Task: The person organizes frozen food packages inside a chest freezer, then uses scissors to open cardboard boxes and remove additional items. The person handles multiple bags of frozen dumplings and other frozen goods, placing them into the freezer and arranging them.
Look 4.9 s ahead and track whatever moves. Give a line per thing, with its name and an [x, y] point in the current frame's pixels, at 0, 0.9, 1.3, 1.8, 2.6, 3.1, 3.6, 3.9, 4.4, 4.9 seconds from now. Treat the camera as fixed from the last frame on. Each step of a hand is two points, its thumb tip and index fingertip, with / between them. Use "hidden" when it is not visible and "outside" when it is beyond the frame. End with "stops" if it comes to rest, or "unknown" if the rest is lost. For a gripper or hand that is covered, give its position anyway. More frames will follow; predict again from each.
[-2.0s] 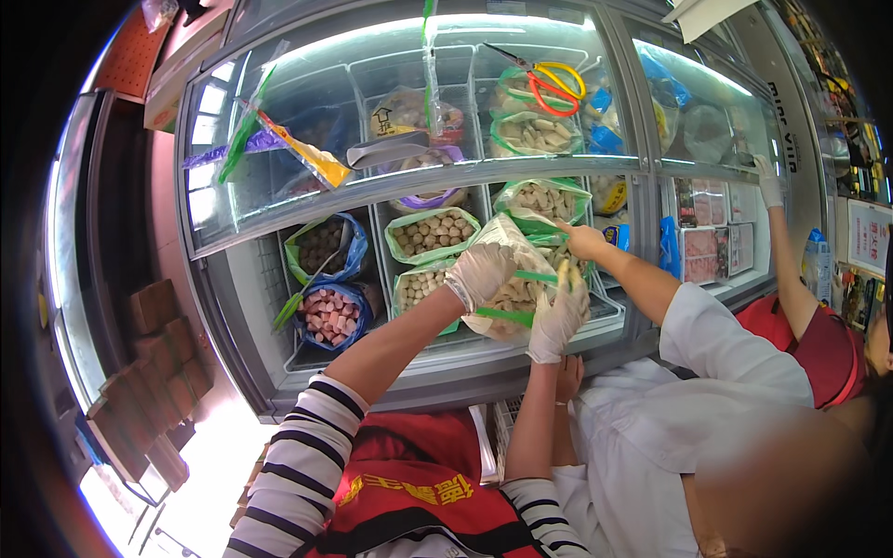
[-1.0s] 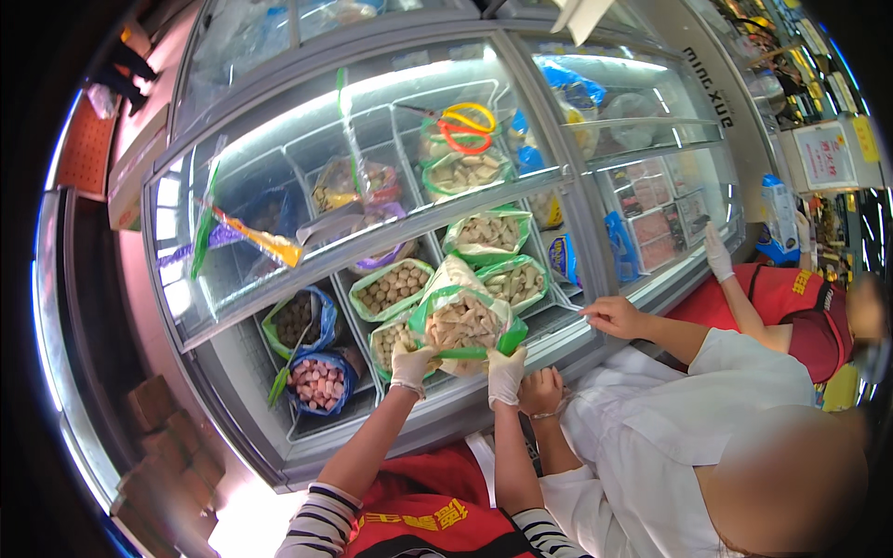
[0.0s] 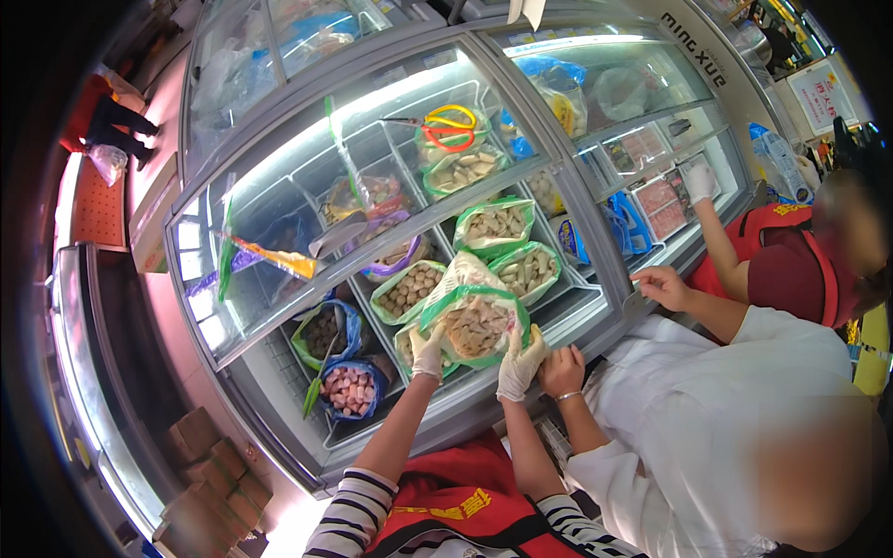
green-rimmed clear bag of frozen dumplings: [473, 318] [477, 313] [471, 315] [473, 313] [474, 310] [477, 310] [481, 307] [487, 314] [436, 374] [445, 377]
left hand: [441, 321]/[427, 315] [453, 263]/[455, 262] [447, 324]/[418, 302] [430, 316]/[434, 314] [459, 349]/[456, 342] [457, 349]/[460, 342] [454, 309]/[444, 293] [445, 302]/[451, 293] [395, 355]/[397, 358] [377, 374]/[387, 382]
right hand: [516, 334]/[530, 329] [515, 308]/[517, 309] [487, 295]/[485, 277] [457, 272]/[459, 272] [518, 315]/[525, 310] [516, 318]/[527, 312] [518, 315]/[521, 311] [532, 315]/[526, 306] [489, 373]/[483, 363] [649, 238]/[655, 228]

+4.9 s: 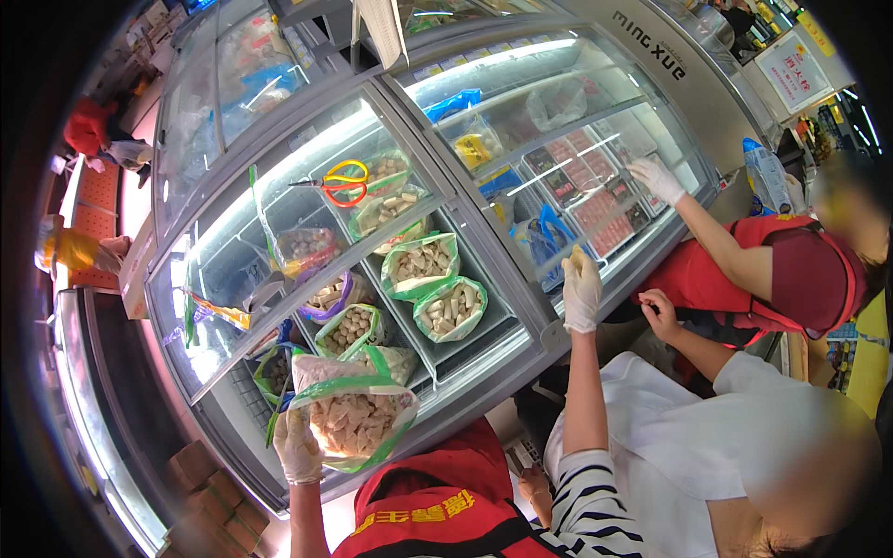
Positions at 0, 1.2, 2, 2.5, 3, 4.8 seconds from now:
green-rimmed clear bag of frozen dumplings: [352, 413] [350, 427] [371, 396] [420, 363] [426, 356] [389, 336]
sliding glass freezer lid: [586, 202] [586, 202] [586, 192] [533, 124] stops
left hand: [293, 409]/[301, 416] [287, 424]/[296, 416] [296, 417]/[305, 409] [347, 368]/[359, 379] [353, 367]/[365, 372] [372, 374]/[378, 382]
right hand: [568, 261]/[576, 250] [577, 272]/[603, 260] [589, 180]/[600, 172] [551, 268]/[568, 256] [545, 275]/[554, 263] [499, 138]/[512, 147]

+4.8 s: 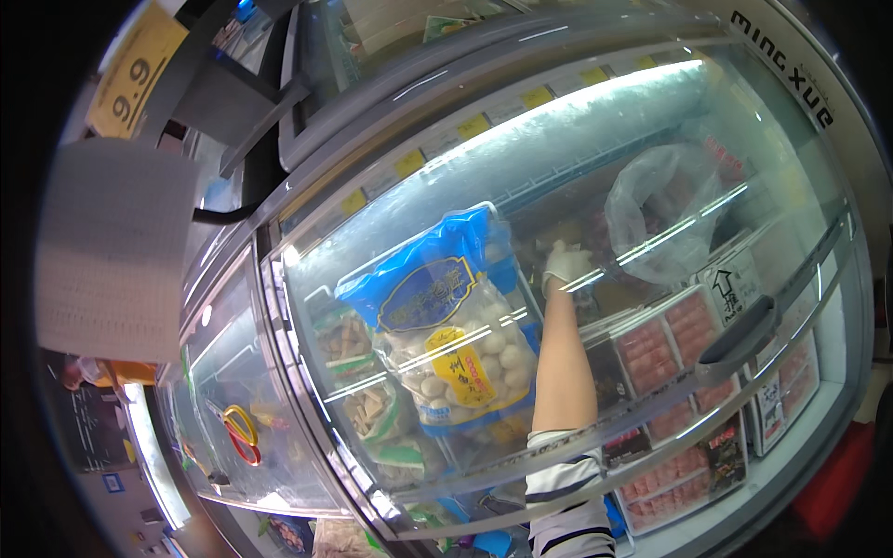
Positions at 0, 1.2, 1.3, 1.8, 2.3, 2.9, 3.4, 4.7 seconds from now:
green-rimmed clear bag of frozen dumplings: [342, 538] [361, 550] outside outside outside outside outside outside
pair of yellow-gold food packets: hidden [594, 285] [627, 333] [607, 418] [526, 523] outside [390, 548] [646, 548]
right hand: [565, 244]/[586, 257] [615, 310]/[621, 305] [643, 349]/[641, 341] [590, 446]/[599, 440] [535, 528]/[545, 528] outside [404, 550]/[408, 551] [603, 552]/[631, 535]

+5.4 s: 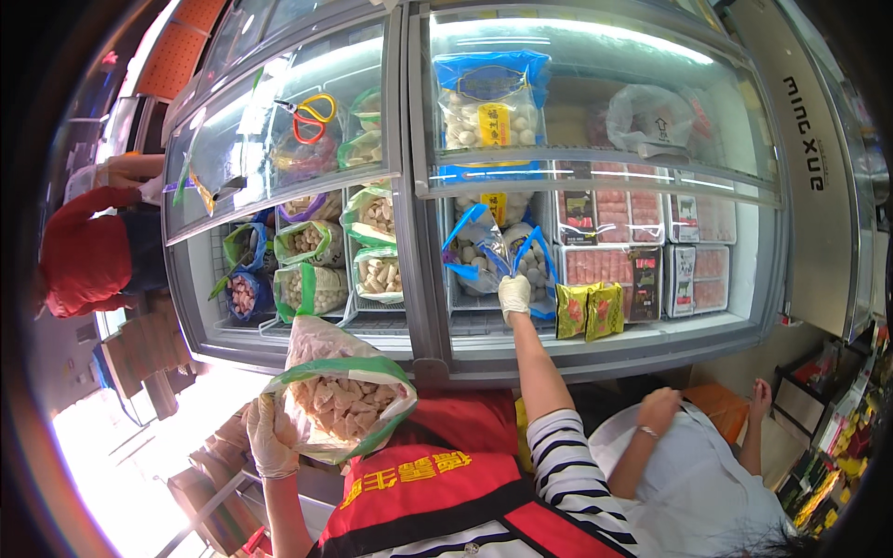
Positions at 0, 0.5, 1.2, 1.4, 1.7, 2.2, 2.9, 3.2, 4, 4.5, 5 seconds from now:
green-rimmed clear bag of frozen dumplings: [340, 393] [338, 386] [336, 384] [333, 387] [342, 391] [358, 397] [359, 396] [356, 386] [355, 407] stops
blue and yellow bag of white fish balls: [491, 117] [491, 117] [491, 117] [491, 117] [491, 117] [491, 117] [491, 113] [496, 118] [552, 82] [578, 89] [609, 95]
open blue bag of grey meatballs: [480, 251] [476, 247] [462, 252] [462, 252] [462, 252] [478, 259] [470, 251] stops
left hand: [263, 398]/[275, 398] [262, 392]/[273, 398] [271, 385]/[279, 393] [277, 386]/[284, 396] [281, 392]/[289, 400] [296, 418]/[305, 415] [303, 431]/[309, 435] [302, 432]/[311, 434] [302, 446]/[308, 452] [296, 454]/[300, 450] [302, 448]/[305, 441]
right hand: [504, 275]/[504, 279] [503, 283]/[500, 284] [506, 284]/[510, 286] [504, 283]/[528, 265] [475, 267]/[513, 225] [485, 285]/[486, 284] [507, 109]/[546, 102] [517, 104]/[516, 102] [606, 84]/[607, 83] [649, 101]/[642, 102] [669, 107]/[691, 109]

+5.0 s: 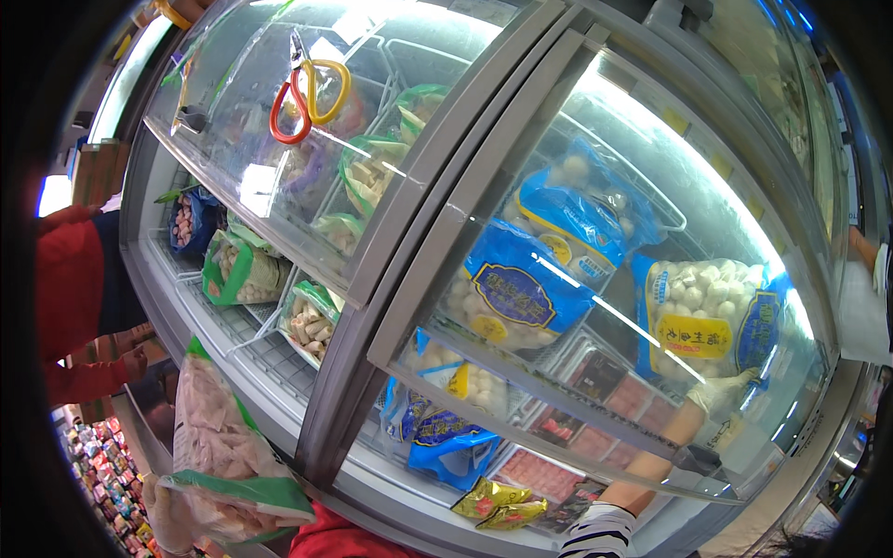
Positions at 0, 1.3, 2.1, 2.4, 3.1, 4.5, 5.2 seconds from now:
green-rimmed clear bag of frozen dumplings: [223, 467] [233, 456] stops
blue and yellow bag of white fish balls: [705, 321] [671, 291] [671, 291] [671, 291] [671, 291] [671, 291] hidden
blue and yellow bag of white fish balls: [513, 293] [513, 293] [494, 296] [492, 313] [638, 357] [653, 327] [636, 324]
left hand: [158, 486]/[162, 480] [156, 473]/[166, 478] [165, 478]/[169, 483] [165, 487]/[168, 480] [163, 476]/[167, 474] [166, 482]/[170, 489] [170, 483]/[176, 494]
right hand: [740, 355]/[753, 365] [638, 298]/[660, 285] [492, 302]/[510, 300] [503, 310]/[497, 302] [671, 398]/[660, 362] [698, 324]/[694, 322] [660, 319]/[657, 307]

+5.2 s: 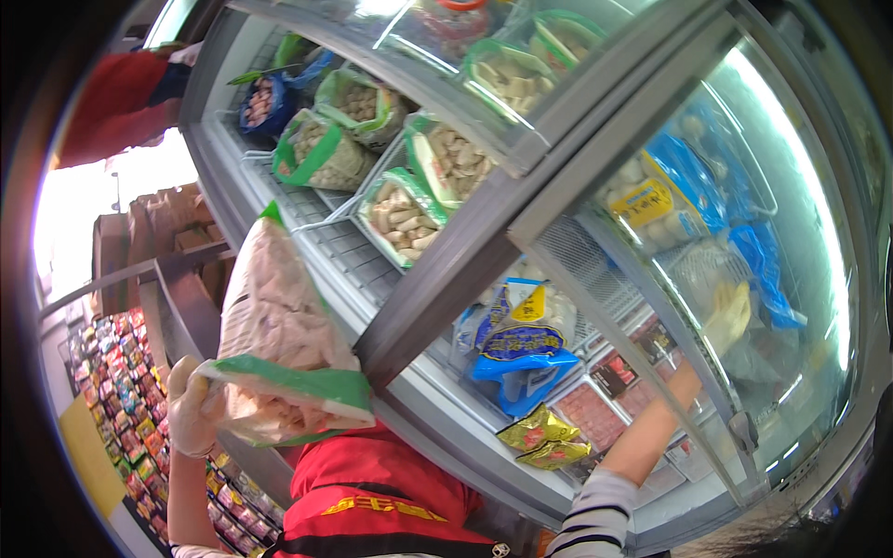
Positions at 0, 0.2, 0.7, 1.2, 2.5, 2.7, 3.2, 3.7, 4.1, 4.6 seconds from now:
open blue bag of grey meatballs: [495, 310] [495, 310] [530, 309] hidden [589, 250] [589, 250] [589, 266] stops
open blue bag of grey meatballs: [525, 345] [525, 345] [525, 345] [525, 345] [529, 329] [524, 343] [524, 343] [526, 335] [529, 338] [509, 329]
left hand: [196, 371]/[200, 385] [202, 372]/[206, 387] [189, 374]/[196, 385] [180, 377]/[188, 383] [176, 366]/[182, 380] [176, 368]/[182, 378] [172, 363]/[179, 372] [176, 361]/[185, 374] [178, 361]/[185, 366] [176, 356]/[184, 361]
right hand: [738, 291]/[734, 281] [542, 364]/[572, 325] [560, 331]/[551, 318] [540, 324]/[560, 289] [585, 306]/[592, 300] [601, 285]/[640, 275] [641, 263]/[651, 258] [491, 377]/[527, 371] [484, 333]/[487, 342] [473, 385]/[499, 348]

